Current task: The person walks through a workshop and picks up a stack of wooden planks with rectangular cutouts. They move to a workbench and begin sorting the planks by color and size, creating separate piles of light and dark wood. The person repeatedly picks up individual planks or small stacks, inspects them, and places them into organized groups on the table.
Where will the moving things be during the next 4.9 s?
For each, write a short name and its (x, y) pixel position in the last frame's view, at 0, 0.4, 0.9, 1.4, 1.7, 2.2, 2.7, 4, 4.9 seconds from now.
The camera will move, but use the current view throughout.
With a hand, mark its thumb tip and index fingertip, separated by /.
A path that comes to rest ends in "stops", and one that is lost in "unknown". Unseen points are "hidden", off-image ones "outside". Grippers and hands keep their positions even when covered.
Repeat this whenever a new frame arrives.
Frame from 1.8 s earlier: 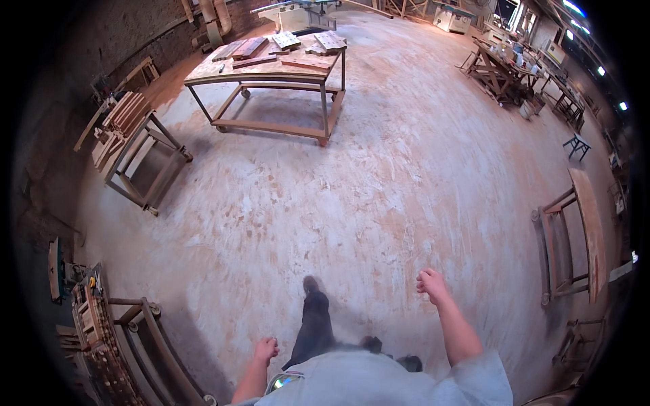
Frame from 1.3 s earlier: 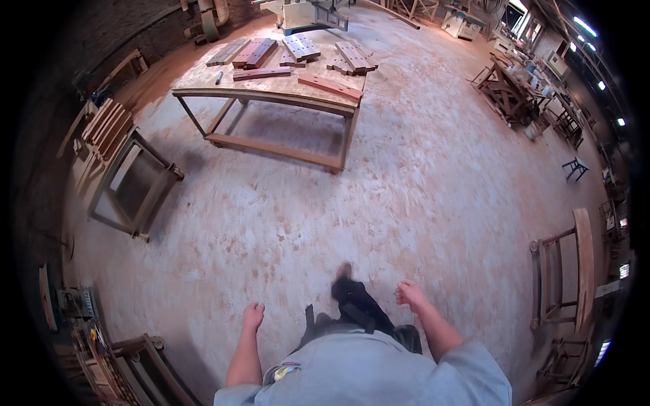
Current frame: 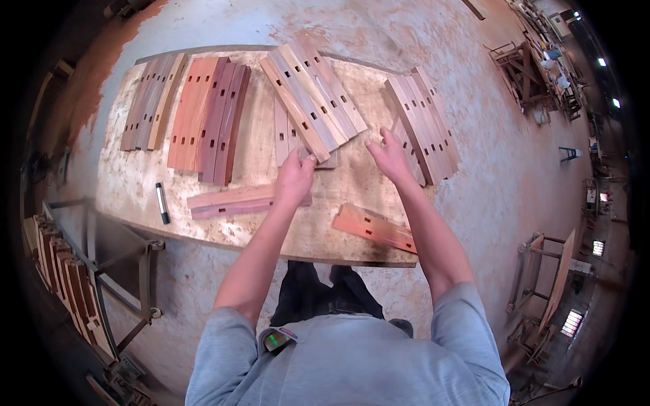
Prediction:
multi-toned slotted plank bundle with yellow stripe: (313, 99) (309, 87) (305, 96) (306, 98) (310, 95) (340, 148) (470, 310) (472, 356) outside
pale pinkish-brown slotted plank bundle: (289, 137) (289, 137) hidden hidden hidden (357, 133) (482, 281) (456, 356) outside
left hand: (310, 160)/(300, 153) (314, 143)/(306, 141) (288, 147)/(271, 132) (285, 136)/(274, 126) (287, 127)/(271, 117) (301, 206)/(280, 175) (413, 315)/(412, 278) (464, 330)/(467, 328) (443, 398)/(446, 396)
right hand: (369, 143)/(385, 129) (347, 122)/(351, 119) (331, 131)/(338, 140) (325, 127)/(326, 133) (322, 122)/(321, 120) (343, 211)/(371, 182) (429, 335)/(454, 317) (450, 342)/(439, 347) (434, 405)/outside

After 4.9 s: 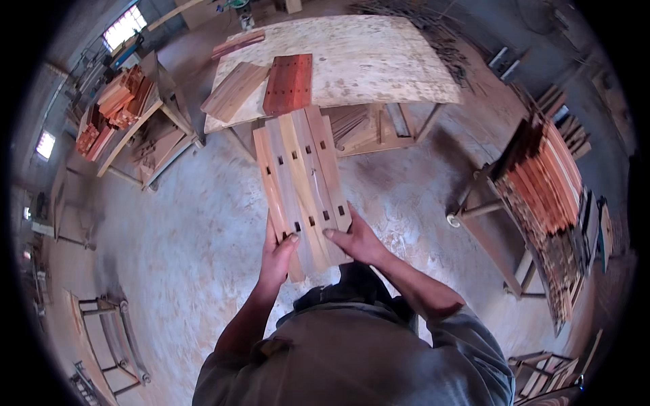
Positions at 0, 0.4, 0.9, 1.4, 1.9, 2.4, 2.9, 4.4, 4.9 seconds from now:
multi-toned slotted plank bundle with yellow stripe: (299, 190) (285, 111) (276, 88) (283, 89) (286, 86) (286, 78) (318, 47) (316, 58) (308, 62)
pale pinkish-brown slotted plank bundle: (331, 167) (299, 86) hidden hidden hidden hidden (285, 82) stops
left hand: (295, 236)/(276, 208) (288, 140)/(273, 129) (288, 100)/(272, 103) (299, 93)/(280, 99) (295, 95)/(289, 103) (302, 84)/(280, 91) (335, 57)/(310, 60) (335, 64)/(311, 67) (328, 71)/(307, 70)
right hand: (326, 231)/(340, 200) (312, 123)/(313, 113) (300, 90)/(294, 89) (309, 88)/(306, 87) (306, 78)/(305, 80) (305, 71)/(304, 76) (343, 48)/(337, 50) (338, 55)/(333, 57) (329, 60)/(325, 62)

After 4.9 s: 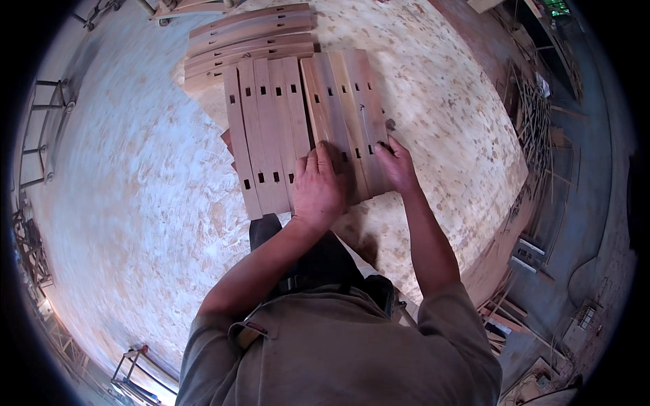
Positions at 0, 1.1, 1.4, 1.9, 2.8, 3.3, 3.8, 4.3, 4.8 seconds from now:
multi-toned slotted plank bundle with yellow stripe: (347, 123) (342, 123) (339, 123) (340, 125) (339, 123) (346, 119) (353, 125) (295, 131) (269, 138)
pale pinkish-brown slotted plank bundle: (269, 134) (269, 134) (269, 134) (269, 134) (269, 134) (269, 134) (269, 134) (269, 134) (290, 124)
left hand: (338, 178)/(319, 144) (329, 215)/(332, 188) (323, 208)/(327, 187) (322, 205)/(325, 186) (330, 202)/(333, 178) (354, 191)/(339, 152) (361, 191)/(340, 153) (299, 206)/(276, 171) (263, 196)/(232, 169)

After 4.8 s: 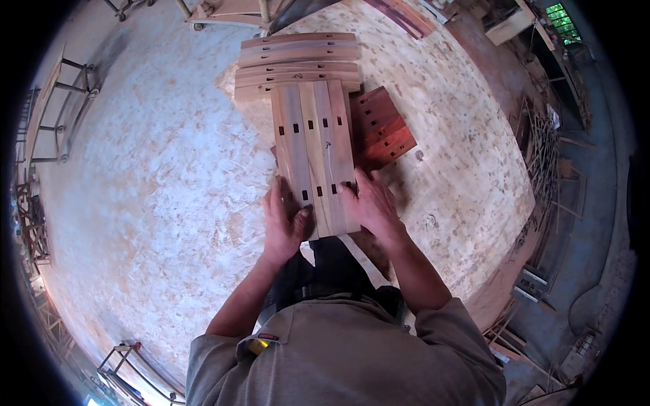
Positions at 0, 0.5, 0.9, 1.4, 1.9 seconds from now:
multi-toned slotted plank bundle with yellow stripe: (315, 156) (312, 155) (334, 154) stops
pale pinkish-brown slotted plank bundle: (337, 146) (353, 140) (365, 137) (369, 139) (367, 145)
left hand: (304, 210)/(279, 181) (302, 202)/(295, 184) (328, 202)/(324, 186) stops
right hand: (342, 189)/(361, 166) (340, 192)/(347, 174) (378, 177)/(372, 170) (376, 176)/(363, 180) (380, 176)/(367, 176)

